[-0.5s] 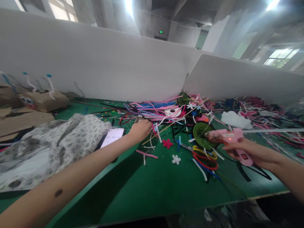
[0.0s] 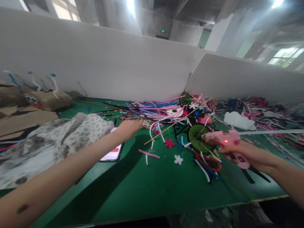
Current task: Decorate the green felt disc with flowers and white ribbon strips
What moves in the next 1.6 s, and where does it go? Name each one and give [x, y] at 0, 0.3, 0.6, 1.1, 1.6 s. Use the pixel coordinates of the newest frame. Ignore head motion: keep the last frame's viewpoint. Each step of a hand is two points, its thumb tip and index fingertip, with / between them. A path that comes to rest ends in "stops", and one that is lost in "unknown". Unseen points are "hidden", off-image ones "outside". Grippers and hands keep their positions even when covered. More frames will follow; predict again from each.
pink hot glue gun: [225, 139] [203, 140] [187, 142] [199, 144] [177, 139]
green felt disc with white ribbon strips: [201, 137] [182, 142] [168, 146] [178, 146] [160, 143]
short wooden stick: hidden [130, 127] [135, 137] [142, 136] [153, 136]
left hand: [141, 127]/[141, 127] [130, 127]/[130, 126] [135, 132]/[134, 130] [142, 131]/[141, 128] [154, 128]/[154, 127]
right hand: [217, 149]/[221, 151] [198, 153]/[202, 154] [185, 155]/[183, 153] [194, 157]/[193, 156] [176, 152]/[177, 151]

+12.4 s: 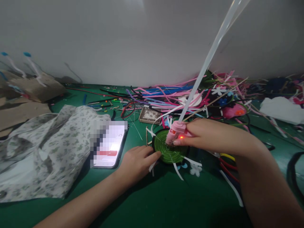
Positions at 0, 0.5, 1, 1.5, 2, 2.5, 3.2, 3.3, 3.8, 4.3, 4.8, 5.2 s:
pink hot glue gun: [177, 132] [178, 134] [180, 130] [198, 152] [200, 158] [199, 159] [198, 158] [198, 157] [196, 158] [198, 159] [198, 158] [195, 156]
left hand: [156, 156]/[159, 154] [157, 157]/[159, 154] [156, 157]/[159, 154] [156, 159]/[161, 158] stops
right hand: [175, 142]/[184, 146] [176, 144]/[192, 147] [178, 141]/[183, 144] [191, 156]/[185, 152] [192, 163]/[187, 153] [193, 164]/[185, 154] [192, 162]/[184, 151] [191, 162]/[185, 152] [190, 163]/[184, 152] [191, 163]/[184, 153] [192, 163]/[186, 154] [188, 161]/[185, 156]

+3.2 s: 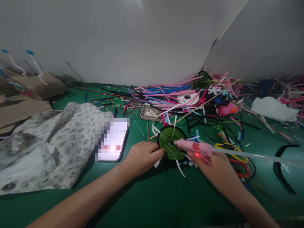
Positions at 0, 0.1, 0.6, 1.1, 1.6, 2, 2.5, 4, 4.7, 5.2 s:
pink hot glue gun: [196, 149] [195, 148] [194, 149] [196, 150] [196, 149] [193, 147] [186, 139] [194, 146] [191, 144] [185, 138]
right hand: [190, 152]/[183, 144] [190, 153]/[184, 145] [189, 153]/[183, 145] [190, 153]/[183, 145] [190, 153]/[185, 146] [187, 151]/[184, 148] [182, 143]/[186, 147] [189, 150]/[187, 146] [188, 147]/[181, 146] [181, 142]/[185, 147]

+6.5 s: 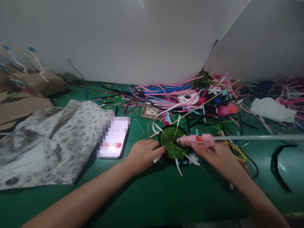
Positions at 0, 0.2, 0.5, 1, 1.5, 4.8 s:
pink hot glue gun: [199, 141] [200, 141] [197, 141] [196, 146] [196, 150] hidden
right hand: [194, 144]/[205, 157] [194, 144]/[198, 152] [192, 144]/[189, 146] [190, 149]/[194, 148] [189, 152]/[184, 145] unknown

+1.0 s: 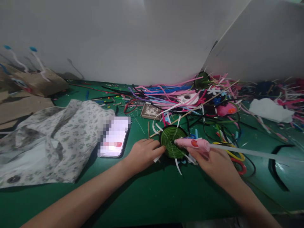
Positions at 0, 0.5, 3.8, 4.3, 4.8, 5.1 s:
pink hot glue gun: [195, 145] [196, 149] hidden hidden hidden [196, 156]
right hand: [190, 148]/[193, 147] [189, 151]/[183, 145] unknown

